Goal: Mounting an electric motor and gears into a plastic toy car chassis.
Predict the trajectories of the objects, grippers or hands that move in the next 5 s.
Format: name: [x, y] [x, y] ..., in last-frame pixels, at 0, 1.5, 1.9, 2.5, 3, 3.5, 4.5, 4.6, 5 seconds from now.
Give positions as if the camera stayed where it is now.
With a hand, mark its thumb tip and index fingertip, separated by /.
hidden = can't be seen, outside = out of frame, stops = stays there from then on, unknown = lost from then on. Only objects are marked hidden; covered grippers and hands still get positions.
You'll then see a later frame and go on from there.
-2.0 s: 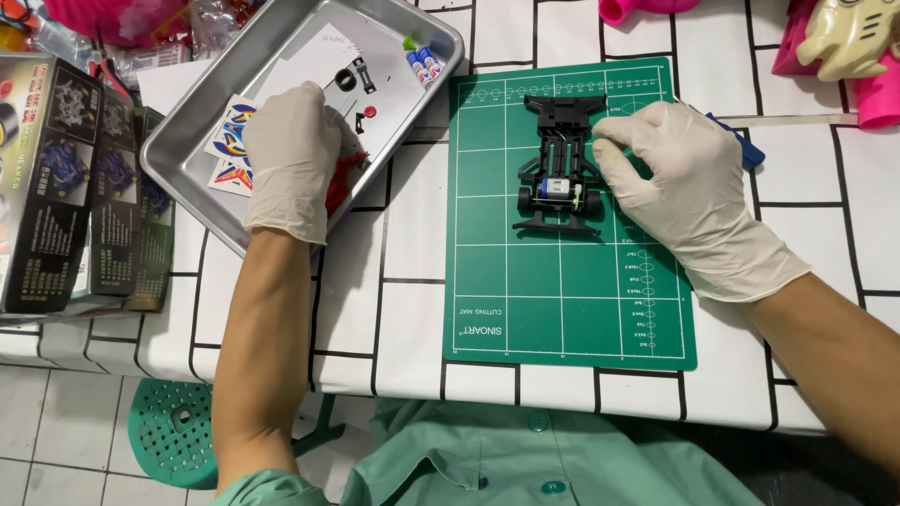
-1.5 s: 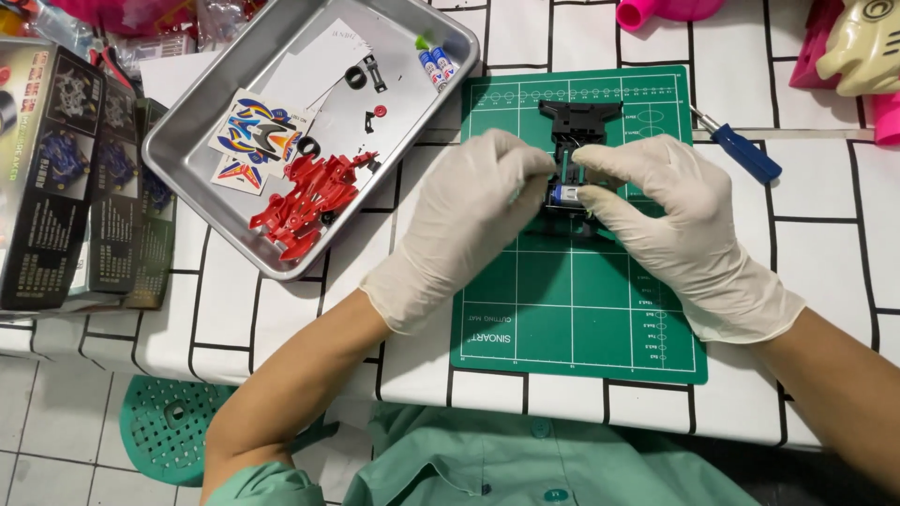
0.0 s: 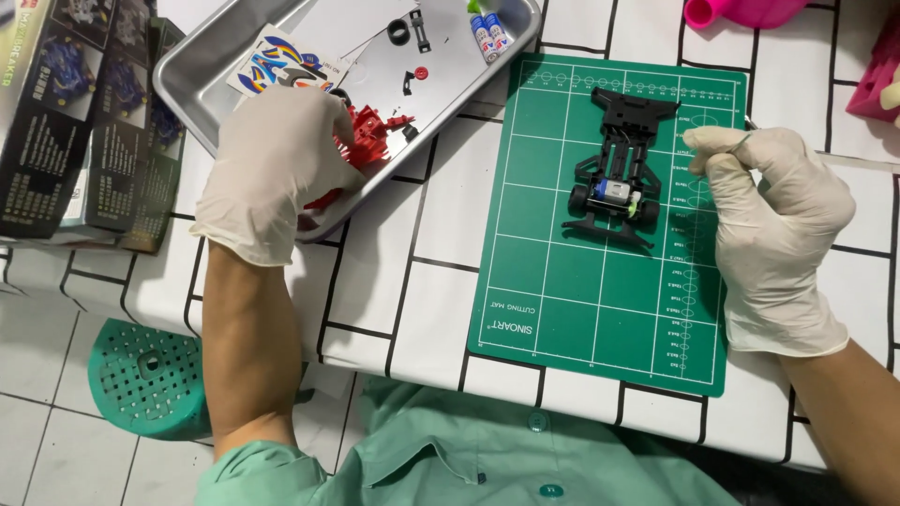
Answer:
black toy wheel with tire: [339, 97] [593, 139] [611, 183] [612, 193] [615, 197] [619, 202] stops
thin metal axle: hidden [698, 147] [633, 191] [622, 209] [621, 210] [618, 212] [620, 215] hidden hidden
left hand: [329, 179]/[351, 146] [581, 138]/[614, 107] [602, 195]/[618, 148] [596, 209]/[612, 174] [602, 217]/[617, 183] [608, 223]/[619, 190] [602, 230]/[620, 186] [603, 232]/[619, 187] [604, 237]/[618, 192]
right hand: [718, 145]/[716, 173] [694, 154]/[684, 146] [642, 200]/[635, 190] [628, 221]/[615, 215] [628, 223]/[612, 224] [630, 221]/[607, 238] [626, 230]/[624, 219] [626, 229]/[626, 217] [638, 214]/[630, 222]

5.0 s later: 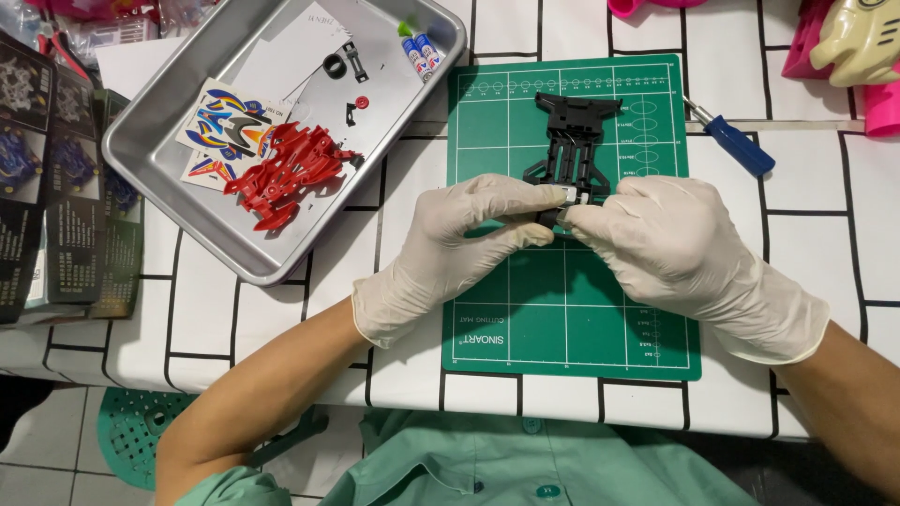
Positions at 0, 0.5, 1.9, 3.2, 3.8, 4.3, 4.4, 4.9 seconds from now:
black toy wheel with tire: [550, 216] [552, 233] [551, 225] [546, 236] [551, 234] [557, 232] [556, 238] [556, 224]
left hand: [550, 243]/[554, 198] [547, 259]/[557, 216] [553, 252]/[553, 202] [545, 267]/[548, 217] [554, 259]/[561, 215] [550, 240]/[561, 206] [550, 246]/[566, 214] [554, 244]/[563, 196]
right hand: [581, 215]/[576, 223] [584, 244]/[568, 246] [576, 230]/[565, 229] [596, 225]/[569, 234] [572, 233]/[572, 233] [570, 238]/[576, 242] [569, 241]/[569, 237] [573, 228]/[578, 228]

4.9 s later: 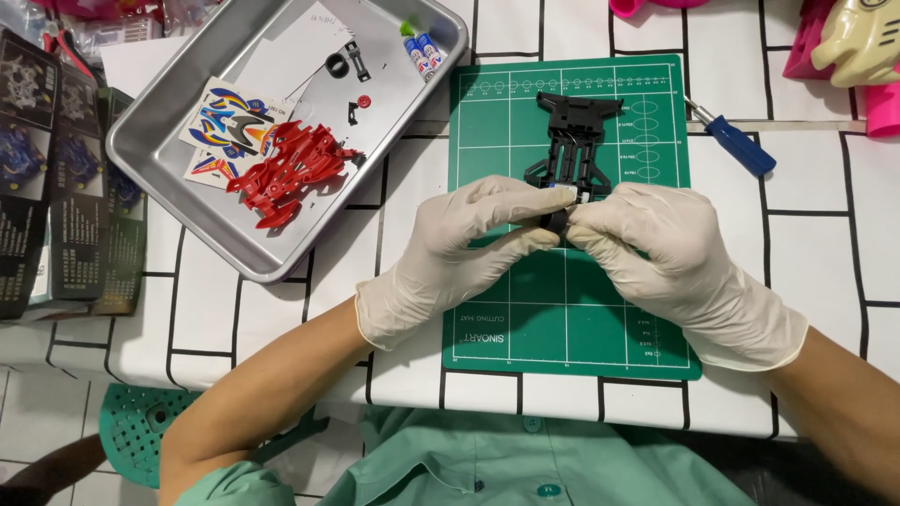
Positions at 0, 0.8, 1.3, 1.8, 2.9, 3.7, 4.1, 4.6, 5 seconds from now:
black toy wheel with tire: [555, 222] [574, 202] [577, 202] [575, 200] [571, 208] [556, 225] [556, 234] stops
red toy car body shell: [290, 173] [290, 173] [295, 175] [303, 174] stops
left hand: [554, 242]/[562, 194] [311, 56]/[316, 38] [259, 141]/[301, 121] [264, 146]/[296, 115] [538, 228]/[545, 179] [548, 250]/[555, 201] [547, 249]/[552, 215] stops
right hand: [572, 226]/[577, 226] [590, 207]/[585, 196] [590, 207]/[589, 202] [588, 205]/[586, 200] [584, 205]/[582, 195] [568, 224]/[571, 218] [568, 238]/[573, 233] stops

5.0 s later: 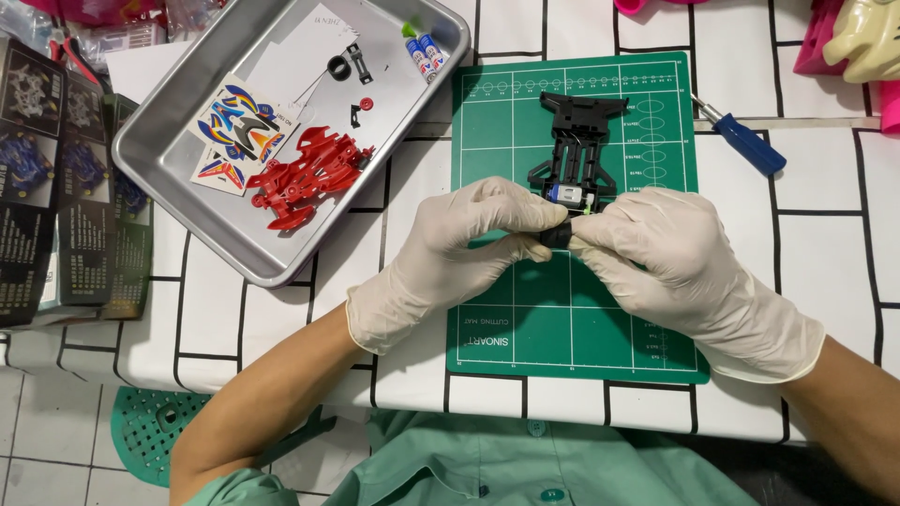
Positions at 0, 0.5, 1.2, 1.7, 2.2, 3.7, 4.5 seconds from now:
left hand: [547, 245]/[552, 221] [548, 254]/[551, 230] [550, 263]/[554, 223] [552, 258]/[553, 222] [553, 258]/[550, 223] [554, 257]/[563, 205] [570, 253]/[573, 203]
right hand: [573, 234]/[572, 234] [570, 247]/[574, 242] [573, 248]/[574, 243] [572, 247]/[574, 242] [573, 249]/[573, 241] [576, 231]/[577, 231] [573, 235]/[567, 252]

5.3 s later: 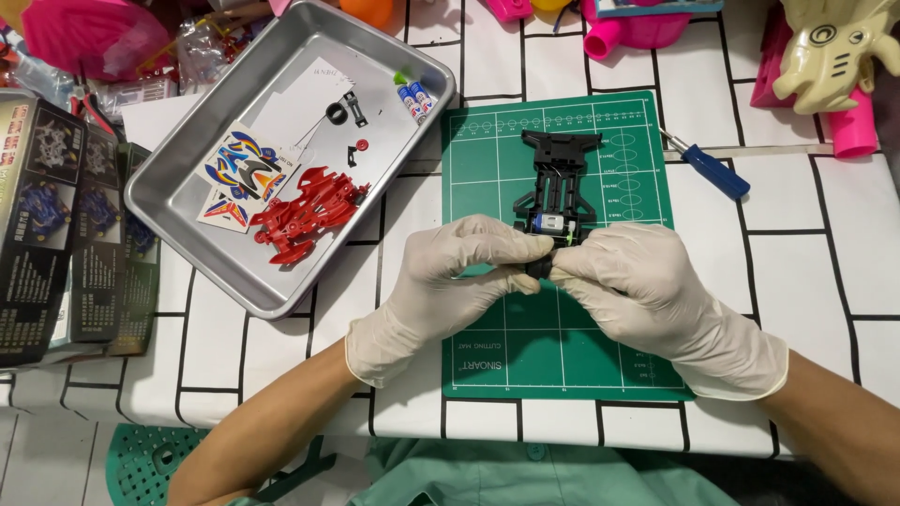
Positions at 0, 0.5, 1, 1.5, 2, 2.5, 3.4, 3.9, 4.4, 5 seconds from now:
left hand: [546, 278]/[546, 242] [550, 287]/[546, 250] [551, 286]/[550, 252] [552, 277]/[546, 229] [542, 291]/[539, 255] [548, 290]/[545, 256] [535, 261]/[548, 225] [546, 269]/[546, 229] [550, 292]/[548, 257] [545, 260]/[550, 222]

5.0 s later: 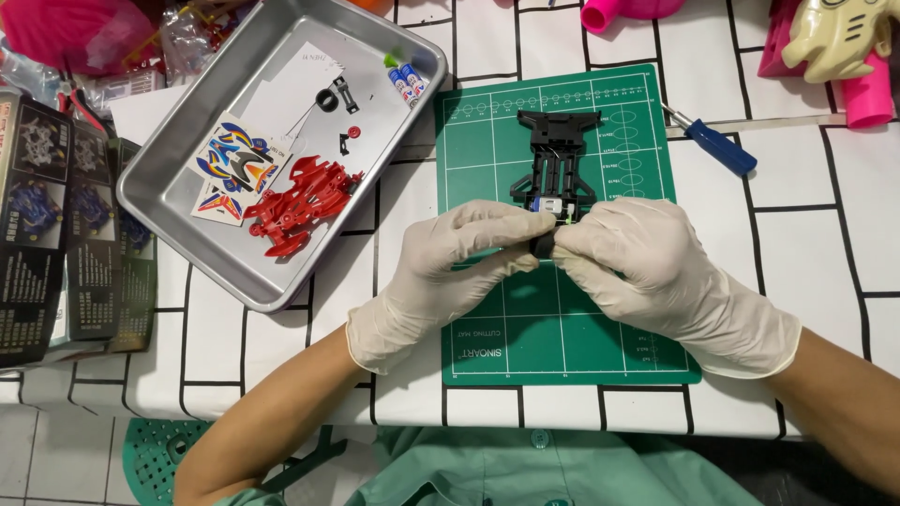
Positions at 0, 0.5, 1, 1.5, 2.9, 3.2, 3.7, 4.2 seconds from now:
black toy wheel with tire: [541, 245] [543, 249] [536, 245] [540, 237] [539, 240] [535, 236] [545, 243] [570, 217]
left hand: [543, 244]/[548, 204] [552, 269]/[548, 223] [545, 261]/[538, 218] [552, 251]/[541, 195] [543, 267]/[536, 224] [540, 261]/[535, 215] [546, 273]/[547, 220] [480, 214]/[477, 199]
right hand: [553, 234]/[548, 249] [550, 243]/[549, 261] [557, 233]/[543, 246] [556, 229]/[549, 241] [566, 232]/[564, 220] [567, 230]/[565, 217] [572, 236]/[575, 213] [588, 193]/[584, 191]

